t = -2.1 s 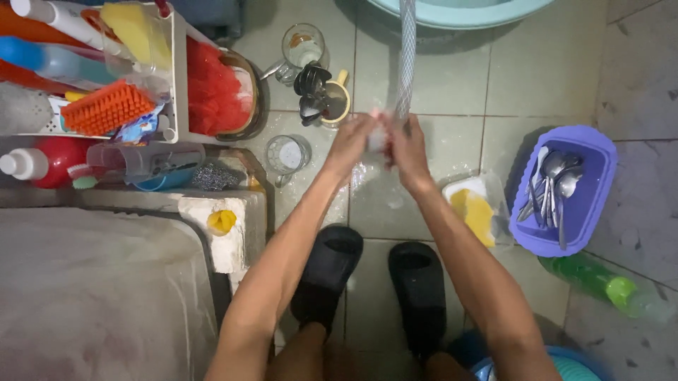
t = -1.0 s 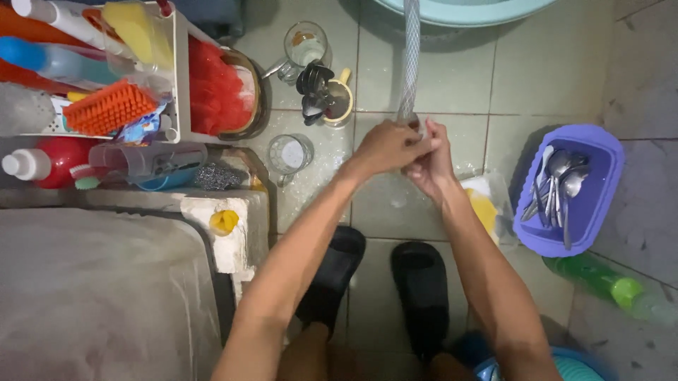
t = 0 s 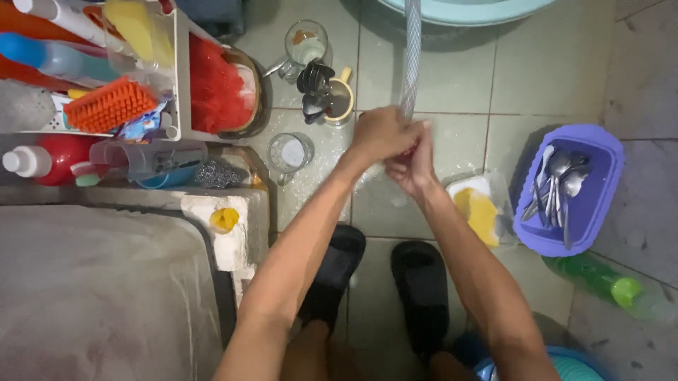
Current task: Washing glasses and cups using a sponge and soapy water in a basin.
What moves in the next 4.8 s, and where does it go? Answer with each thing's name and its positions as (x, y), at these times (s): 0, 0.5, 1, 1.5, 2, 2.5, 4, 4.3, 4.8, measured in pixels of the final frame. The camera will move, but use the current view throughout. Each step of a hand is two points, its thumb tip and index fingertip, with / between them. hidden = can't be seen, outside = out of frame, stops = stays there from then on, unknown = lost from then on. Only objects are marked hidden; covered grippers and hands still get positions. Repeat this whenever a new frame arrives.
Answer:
small glass with red floral print: (406, 148) (405, 146) (413, 136) (414, 129) (406, 144) (406, 141) (399, 156) (395, 151) (399, 148)
left hand: (430, 133)/(406, 136) (431, 140)/(409, 147) (425, 126)/(415, 133) (433, 157)/(416, 154) (415, 145)/(399, 148) (424, 149)/(404, 150) (419, 121)/(410, 123) (395, 104)/(394, 111) (410, 113)/(395, 109)
right hand: (419, 122)/(398, 144) (413, 123)/(399, 144) (426, 119)/(405, 138) (430, 107)/(408, 129) (413, 124)/(402, 145) (414, 129)/(405, 148) (393, 126)/(394, 125) (392, 118)/(386, 141) (404, 131)/(395, 136)

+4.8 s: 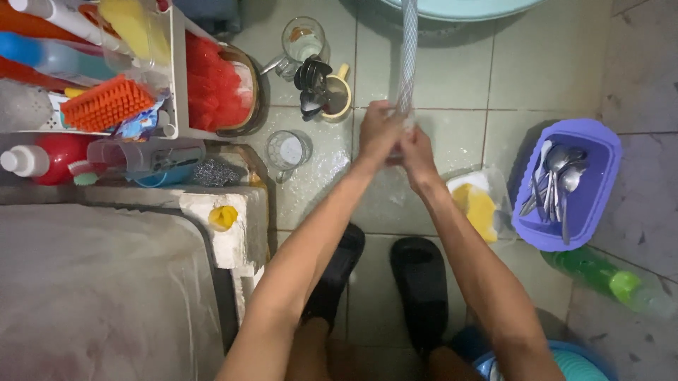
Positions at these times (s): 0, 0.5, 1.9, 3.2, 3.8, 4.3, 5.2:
small glass with red floral print: (396, 143) (393, 132) (386, 139) (376, 136) (377, 122) (380, 125) (396, 135)
left hand: (407, 108)/(392, 104) (403, 116)/(389, 119) (351, 114)/(359, 105) (349, 130)/(347, 115) (338, 137)/(340, 118) (336, 142)/(341, 120) (406, 114)/(398, 108)
right hand: (401, 126)/(393, 131) (392, 151)/(402, 124) (367, 157)/(393, 119) (352, 147)/(391, 116) (352, 132)/(388, 115) (353, 135)/(398, 110) (397, 111)/(386, 118)

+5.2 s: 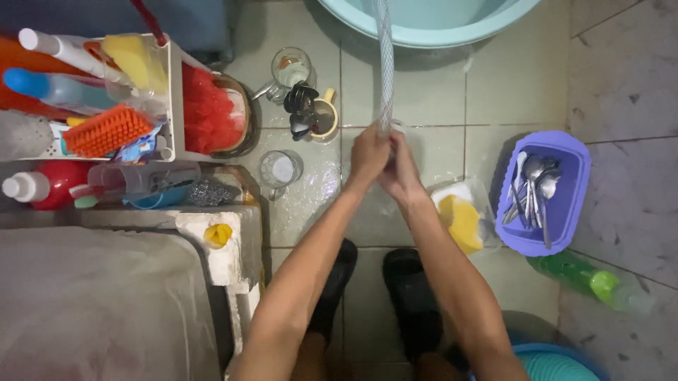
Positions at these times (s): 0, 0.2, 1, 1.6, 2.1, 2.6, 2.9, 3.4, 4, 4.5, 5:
small glass with red floral print: (388, 148) (372, 145) (392, 169) (420, 207) (429, 255) (438, 273) (436, 293) (467, 269) outside outside outside
left hand: (396, 129)/(388, 124) (369, 138)/(365, 118) (341, 168)/(341, 152) (390, 178)/(395, 181) (389, 225)/(401, 224) (478, 286)/(429, 218) (473, 267)/(448, 216) (463, 217)/(430, 203) outside/(674, 338) outside outside
right hand: (388, 126)/(378, 133) (374, 110)/(357, 119) (377, 189)/(403, 148) (417, 233)/(447, 180) (412, 272)/(458, 219) (404, 288)/(428, 233) (433, 308)/(415, 253) (432, 306)/(507, 260) (622, 351)/outside outside outside

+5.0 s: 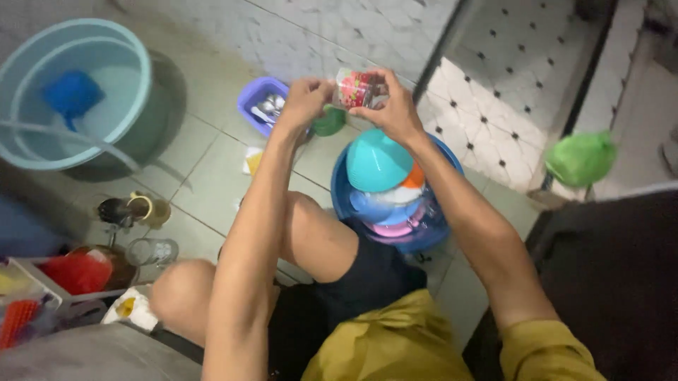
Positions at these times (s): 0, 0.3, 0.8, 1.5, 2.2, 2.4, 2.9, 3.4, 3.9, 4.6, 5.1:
small glass with red floral print: (358, 90) (406, 111) (440, 142) (439, 164) (432, 164) stops
left hand: (332, 83)/(329, 98) (386, 110)/(380, 120) (423, 145)/(412, 135) (409, 143)/(402, 135) (400, 140)/(390, 136) (387, 130)/(382, 130) (223, 89)/(230, 91) (111, 200)/(117, 199) (111, 226)/(112, 224) (95, 229)/(95, 223) (149, 243)/(151, 248)
right hand: (350, 111)/(365, 75) (400, 132)/(419, 92) (434, 161)/(453, 127) (442, 178)/(451, 150) (431, 163)/(443, 136) (425, 140)/(428, 123) (306, 106)/(298, 102) (166, 144)/(160, 140) (167, 161)/(159, 158) (176, 158)/(168, 156) (181, 179)/(177, 176)

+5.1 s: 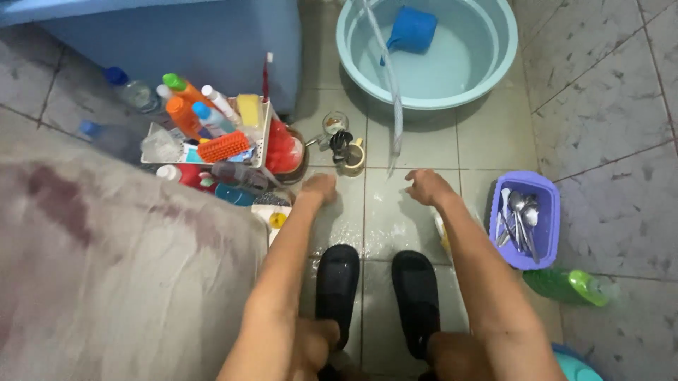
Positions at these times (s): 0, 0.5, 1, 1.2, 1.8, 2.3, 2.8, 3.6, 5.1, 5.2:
clear glass mug with handle: (323, 187) (323, 187) (326, 179) (323, 185) (378, 180) (384, 180) (395, 161) (404, 180) (433, 190) (432, 186)
yellow dish sponge: (446, 242) (446, 242) (446, 242) (446, 242) (446, 242) (446, 242) (446, 242) hidden (473, 215) (470, 214)
left hand: (333, 189)/(329, 192) (327, 191)/(326, 195) (343, 189)/(315, 169) (334, 191)/(309, 173) (382, 160)/(363, 166) (360, 151)/(360, 152) (362, 160)/(360, 158) (411, 191)/(389, 180) (426, 191)/(423, 178) (427, 187)/(423, 176)
right hand: (410, 188)/(408, 179) (389, 173)/(384, 169) (391, 148)/(394, 156) (382, 160)/(381, 173) (368, 188)/(382, 170) (379, 170)/(385, 179) (379, 169)/(407, 159) (442, 189)/(446, 199) (486, 208)/(476, 204) (484, 213)/(477, 212)

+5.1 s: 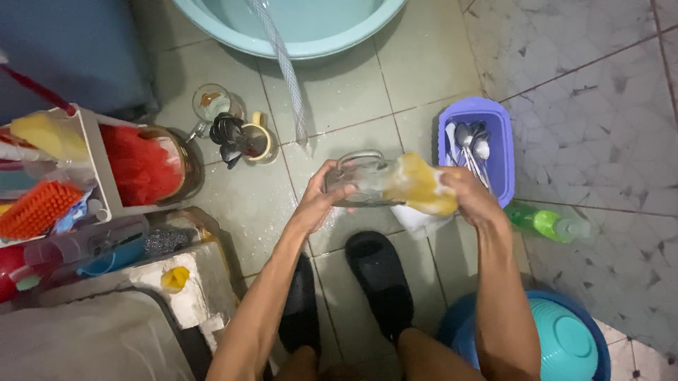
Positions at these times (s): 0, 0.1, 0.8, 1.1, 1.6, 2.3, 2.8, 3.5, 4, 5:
clear glass mug with handle: (366, 180) (363, 178) (365, 163) (376, 161) (394, 153) (369, 114) (366, 115) (380, 98) (384, 119) (383, 126)
yellow dish sponge: (421, 185) (417, 183) (399, 160) (394, 166) (393, 155) (364, 117) (362, 120) (382, 99) (370, 122) (370, 128)
left hand: (356, 189)/(348, 169) (356, 186)/(347, 169) (354, 168)/(344, 152) (360, 145)/(355, 148) (391, 126)/(380, 128) (388, 83)/(360, 88) (363, 86)/(352, 88) (378, 81)/(364, 54) (359, 50)/(379, 98) (360, 80)/(358, 106)
right hand: (434, 180)/(421, 174) (432, 184)/(425, 184) (425, 168)/(412, 144) (425, 181)/(413, 162) (406, 168)/(408, 170) (386, 175)/(379, 170) (368, 168)/(358, 135) (367, 152)/(369, 106) (388, 161)/(370, 129) (381, 177)/(377, 156)

